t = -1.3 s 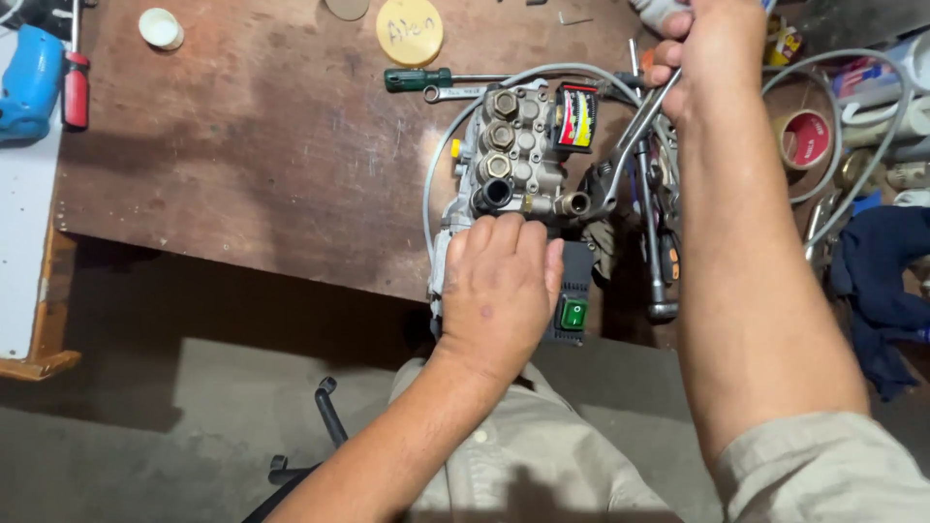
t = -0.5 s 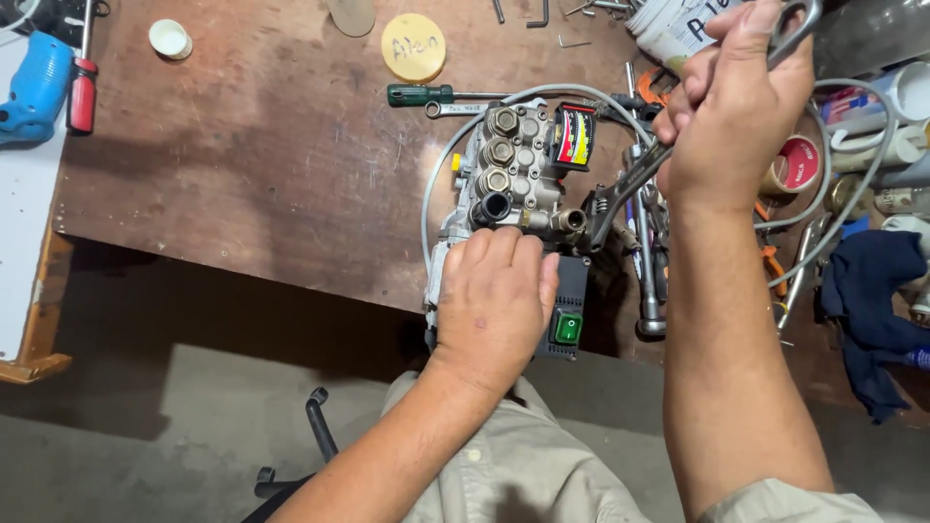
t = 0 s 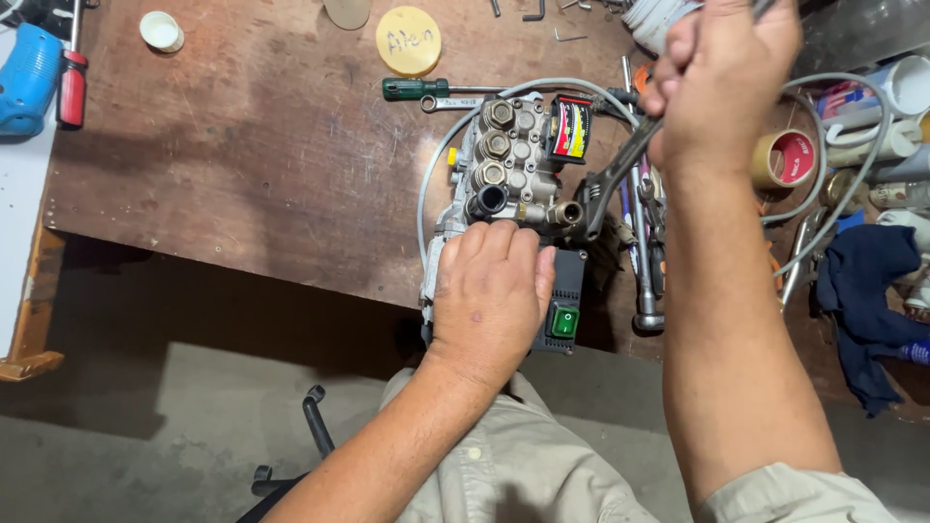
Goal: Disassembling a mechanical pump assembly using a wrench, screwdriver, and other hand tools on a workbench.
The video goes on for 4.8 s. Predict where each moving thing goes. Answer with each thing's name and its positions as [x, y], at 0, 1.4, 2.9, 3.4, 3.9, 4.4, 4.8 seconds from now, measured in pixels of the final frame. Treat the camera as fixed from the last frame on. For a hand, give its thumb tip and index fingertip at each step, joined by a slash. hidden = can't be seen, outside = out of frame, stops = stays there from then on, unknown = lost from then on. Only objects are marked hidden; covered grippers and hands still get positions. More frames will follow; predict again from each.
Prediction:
adjustable steel wrench: [648, 131] [604, 128] [617, 111] [611, 102] [613, 96] [602, 114] [580, 155]
pump assembly with black motor housing and green switch: [511, 222] [510, 222] [521, 220] [520, 216] [522, 217] [518, 226] [521, 250]
left hand: [552, 250]/[529, 263] [548, 246]/[527, 265] [604, 286]/[560, 264] [600, 282]/[561, 264] [601, 281]/[560, 261] [602, 283]/[568, 261] [601, 294]/[566, 272]
right hand: outside [620, 7]/[615, 15] outside outside outside outside/[605, 2] [561, 56]/[568, 83]

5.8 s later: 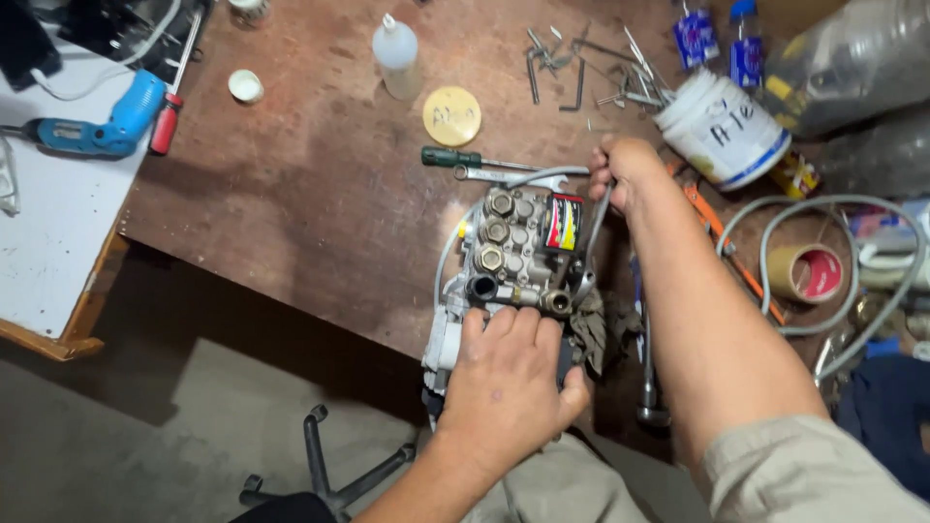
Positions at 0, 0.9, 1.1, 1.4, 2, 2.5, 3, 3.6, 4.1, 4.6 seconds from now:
adjustable steel wrench: [600, 215] [663, 247] [657, 275] [638, 258] [643, 220] [643, 213] [636, 200] [621, 215] [598, 260] [610, 213]
left hand: [575, 363]/[546, 346] [564, 344]/[544, 342] [546, 340]/[541, 334] [542, 339]/[536, 346] [543, 341]/[536, 347] [544, 341]/[538, 347] [547, 338]/[537, 346] [572, 361]/[537, 348] [577, 353]/[543, 343] [582, 349]/[545, 346]
right hand: [607, 139]/[599, 147] [776, 116]/[741, 136] [797, 166]/[759, 172] [753, 132]/[719, 150] [741, 72]/[720, 95] [729, 73]/[704, 91] [695, 59]/[677, 86] [679, 59]/[648, 93] [593, 138]/[578, 170] [647, 81]/[632, 109]

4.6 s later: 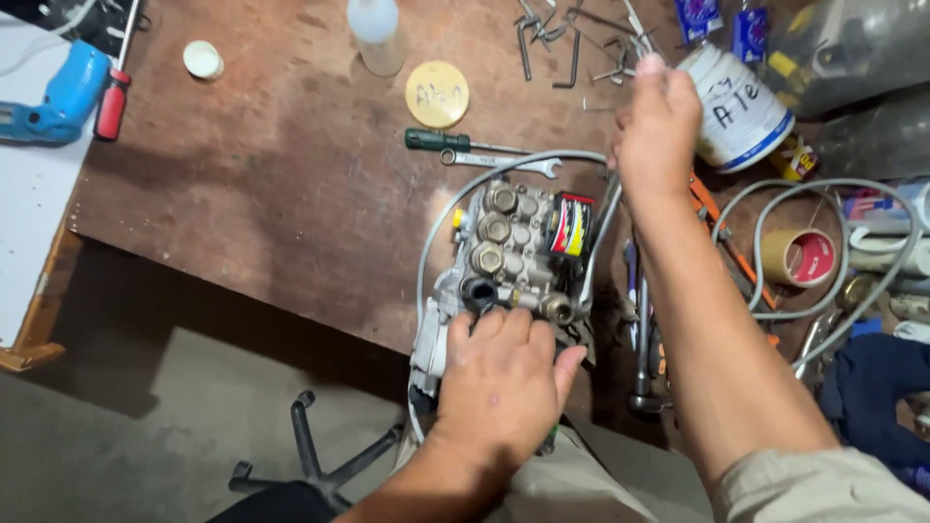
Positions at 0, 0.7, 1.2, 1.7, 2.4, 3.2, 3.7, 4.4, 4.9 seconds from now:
adjustable steel wrench: [610, 203] [586, 209] [617, 206] [577, 223] [574, 213] [568, 219] [560, 212] [624, 183] [624, 193]
left hand: [584, 352]/[544, 349] [583, 343]/[542, 346] [589, 344]/[547, 352] [585, 338]/[546, 347] [582, 324]/[546, 340] [584, 325]/[548, 341] [528, 223]/[537, 172] [544, 140]/[517, 178] [536, 134]/[510, 178]
right hand: [655, 59]/[637, 90] [604, 87]/[591, 128] [669, 54]/[640, 67] [584, 124]/[575, 150] [587, 99]/[576, 131] [568, 100]/[559, 142] [542, 99]/[530, 122] [687, 24]/[655, 64] [711, 27]/[674, 67]

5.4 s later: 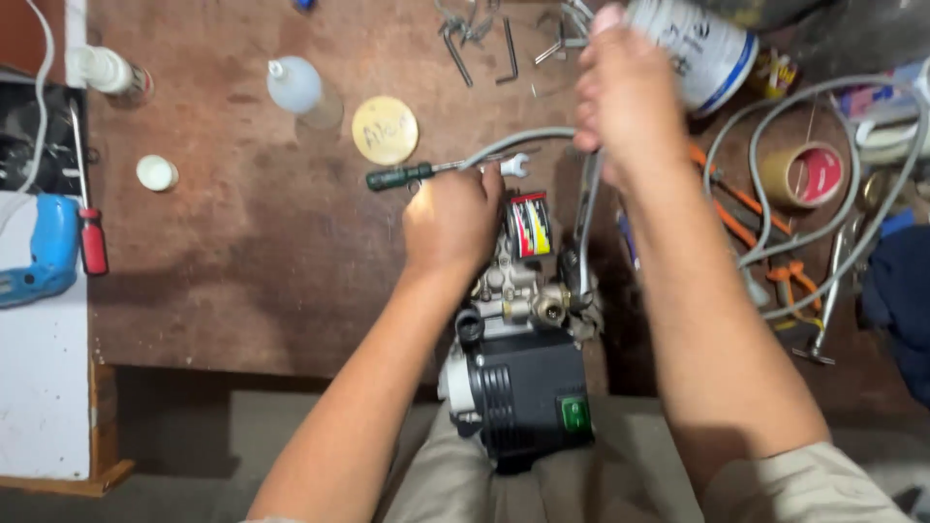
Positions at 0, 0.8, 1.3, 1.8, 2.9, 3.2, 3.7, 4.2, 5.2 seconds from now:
adjustable steel wrench: [590, 186] [630, 388] [632, 394] [600, 364] [651, 411] [632, 394] [598, 236] [575, 231] [675, 183]
left hand: [492, 172]/[482, 213] [490, 166]/[480, 204] [492, 165]/[480, 203] [497, 164]/[480, 205] [501, 170]/[491, 211] [504, 169]/[491, 209] [516, 176]/[500, 214] [513, 171]/[498, 207] [501, 169]/[500, 182]
right hand: [606, 28]/[582, 74] outside/[737, 473] outside/[735, 491] [669, 425]/[645, 432] outside/[761, 509] [766, 469]/[718, 449] [618, 76]/[628, 126] [519, 125]/[516, 165] [730, 40]/[721, 73]

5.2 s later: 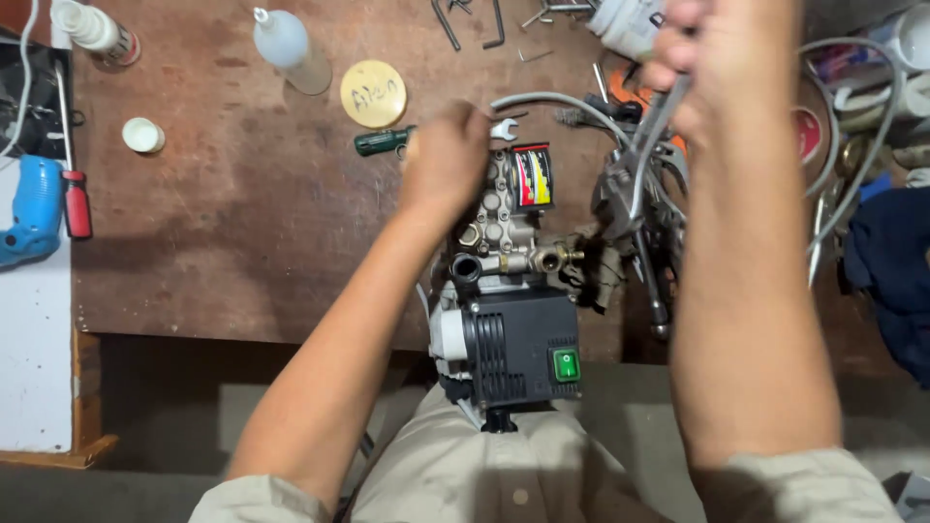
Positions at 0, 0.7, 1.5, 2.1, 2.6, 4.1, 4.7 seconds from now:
adjustable steel wrench: [657, 123] [648, 203] [640, 268] [624, 276] [617, 286] stops
left hand: [487, 113]/[487, 132] [711, 484]/[693, 469] [576, 372]/[565, 363] [567, 374]/[556, 364] [569, 393]/[556, 378] [471, 401]/[469, 388] [455, 406]/[452, 393]
right hand: outside/[699, 9] [786, 412]/[739, 387] [600, 264]/[596, 261] [590, 285]/[617, 263] [644, 302]/[645, 285] [687, 221]/[703, 202] [670, 203]/[671, 193]

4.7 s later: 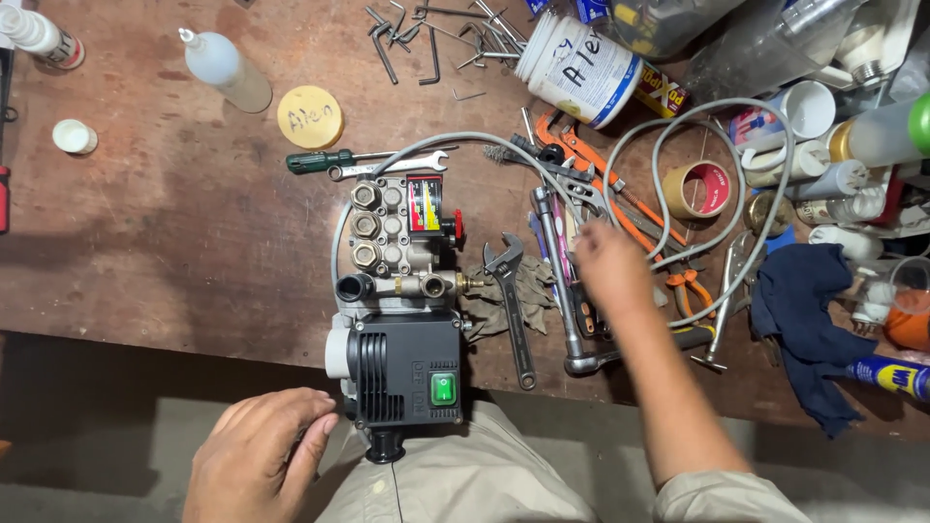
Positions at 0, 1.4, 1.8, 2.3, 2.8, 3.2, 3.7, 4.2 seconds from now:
black plastic collar nut: [552, 153] hidden [482, 264] [432, 360] [448, 352] outside [417, 503] [343, 288]
gray plastic connector insert: hidden hidden hidden [400, 372] [371, 368] [365, 325] [359, 279] hidden
left hand: [328, 422]/[331, 409] [335, 417]/[333, 404] [382, 387]/[388, 332] [394, 394]/[406, 347] [367, 383]/[368, 345] [333, 313]/[342, 309] [371, 297]/[362, 270] [314, 317]/[312, 289]
right hand: [581, 237]/[585, 227] [503, 144]/[514, 148] [491, 261]/[484, 246] [450, 381]/[447, 329] [466, 369]/[452, 302] outside outside/[402, 477] [387, 297]/[355, 271]

